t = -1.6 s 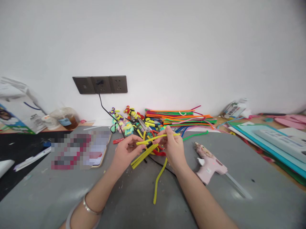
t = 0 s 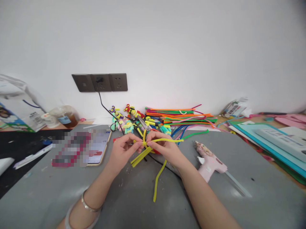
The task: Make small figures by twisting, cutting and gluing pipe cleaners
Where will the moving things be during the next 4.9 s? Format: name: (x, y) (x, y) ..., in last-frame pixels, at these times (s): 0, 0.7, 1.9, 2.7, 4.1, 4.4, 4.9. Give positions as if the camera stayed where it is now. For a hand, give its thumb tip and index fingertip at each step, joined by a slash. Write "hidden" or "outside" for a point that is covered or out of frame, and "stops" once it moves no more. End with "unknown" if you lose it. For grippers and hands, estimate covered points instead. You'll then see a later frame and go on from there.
yellow pipe cleaner: (160, 140) (160, 140) (156, 141) (157, 152) (135, 122) (142, 124) (153, 134)
left hand: (143, 142)/(141, 144) (145, 146)/(141, 147) (146, 149)/(139, 149) (148, 165)/(140, 163) (128, 129)/(123, 134) (131, 130)/(125, 135) (148, 145)/(142, 152)
right hand: (145, 142)/(148, 145) (148, 147)/(148, 149) (148, 147)/(149, 149) (155, 166)/(154, 167) (162, 127)/(166, 119) (155, 130)/(154, 126) (148, 137)/(149, 138)

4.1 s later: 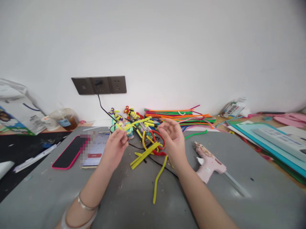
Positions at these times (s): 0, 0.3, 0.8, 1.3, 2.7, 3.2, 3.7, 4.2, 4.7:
yellow pipe cleaner: (134, 123) (140, 126) (152, 135) (149, 139) (154, 140) (151, 146) (150, 144) (147, 146) (145, 143)
left hand: (127, 131)/(122, 136) (130, 132)/(125, 137) (147, 147)/(141, 153) (149, 156)/(141, 162) (141, 143)/(139, 145) (142, 141)/(141, 142) (143, 141)/(141, 142) (142, 142)/(141, 146) (142, 140)/(138, 145)
right hand: (160, 128)/(164, 121) (153, 132)/(152, 127) (146, 138)/(148, 140) (144, 146)/(144, 144) (147, 140)/(152, 140) (144, 144)/(147, 143) (144, 142)/(145, 144) (144, 144)/(143, 147) (144, 143)/(141, 143)

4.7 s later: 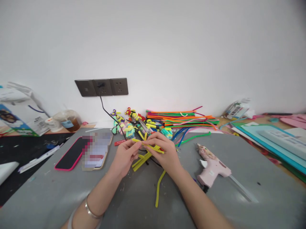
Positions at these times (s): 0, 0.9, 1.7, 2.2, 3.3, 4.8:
yellow pipe cleaner: (147, 145) (145, 152) (150, 146) (149, 144) (146, 144) (142, 146)
left hand: (144, 142)/(140, 147) (154, 161)/(151, 167) (151, 151)/(148, 154) (147, 148)/(147, 151) (143, 141)/(141, 145) (146, 149)/(145, 148)
right hand: (146, 145)/(143, 145) (146, 158)/(145, 157) (148, 144)/(151, 145) (147, 142)/(150, 144) (146, 144)/(150, 146) (147, 150)/(148, 150)

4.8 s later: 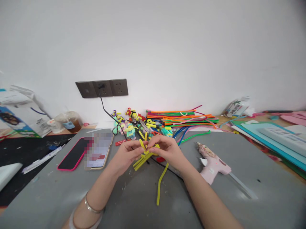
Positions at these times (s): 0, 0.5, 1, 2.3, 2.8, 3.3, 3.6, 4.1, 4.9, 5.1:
yellow pipe cleaner: (143, 146) (147, 163) (148, 151) (147, 146) (147, 146) (147, 144) (147, 144) (145, 146) stops
left hand: (147, 148)/(146, 148) (151, 168)/(138, 157) (149, 151)/(145, 152) (148, 148)/(147, 153) (147, 149)/(146, 152) (145, 147)/(144, 149) (143, 146)/(144, 148) (142, 146)/(143, 149) (143, 147)/(144, 153) (142, 147)/(144, 152)
right hand: (148, 149)/(149, 149) (148, 166)/(150, 163) (146, 149)/(147, 150) (148, 141)/(153, 148) (148, 140)/(152, 149) (149, 138)/(154, 149) (149, 137)/(153, 148) (145, 142)/(149, 150) stops

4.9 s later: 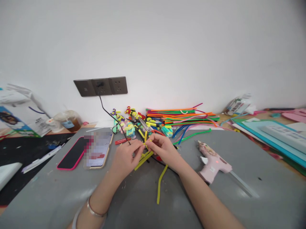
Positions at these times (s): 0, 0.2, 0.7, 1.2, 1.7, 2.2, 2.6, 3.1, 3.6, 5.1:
yellow pipe cleaner: (145, 144) (145, 145) (143, 144) (140, 142) (137, 140) (141, 141) (141, 141) (141, 142) (140, 146) (141, 143)
small coiled yellow pipe cleaner piece: (141, 154) (141, 154) (141, 154) (141, 154) (140, 154) (144, 146) (144, 147) (143, 148) (139, 151) (138, 154)
left hand: (142, 146)/(144, 152) (142, 146)/(143, 151) (141, 145)/(143, 149) (140, 141)/(136, 143) (139, 140)/(136, 138) (144, 142)/(141, 141) (144, 143)/(142, 143) (144, 142)/(142, 143) (141, 145)/(136, 145) (139, 140)/(138, 141)
right hand: (145, 141)/(150, 147) (145, 141)/(150, 148) (144, 143)/(147, 149) (141, 146)/(142, 147) (142, 152)/(140, 151) (143, 142)/(145, 141) (143, 143)/(145, 144) (143, 142)/(146, 145) (145, 158)/(142, 160) (144, 145)/(145, 146)

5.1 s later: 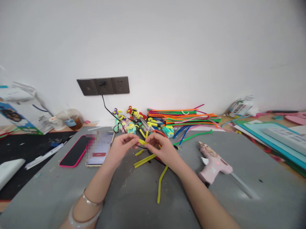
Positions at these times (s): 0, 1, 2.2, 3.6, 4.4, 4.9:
yellow pipe cleaner: (142, 142) (143, 151) (140, 155) stops
yellow pipe cleaner: hidden hidden (156, 145) (154, 135) (156, 134) (149, 144)
left hand: (141, 139)/(139, 140) (143, 146)/(142, 147) (145, 142)/(143, 146) (152, 149)/(148, 156) (144, 143)/(145, 146) (143, 140)/(140, 142)
right hand: (145, 145)/(146, 145) (146, 157)/(148, 156) (145, 144)/(147, 149) (149, 137)/(150, 141) (152, 137)/(154, 136) (145, 144)/(151, 147)

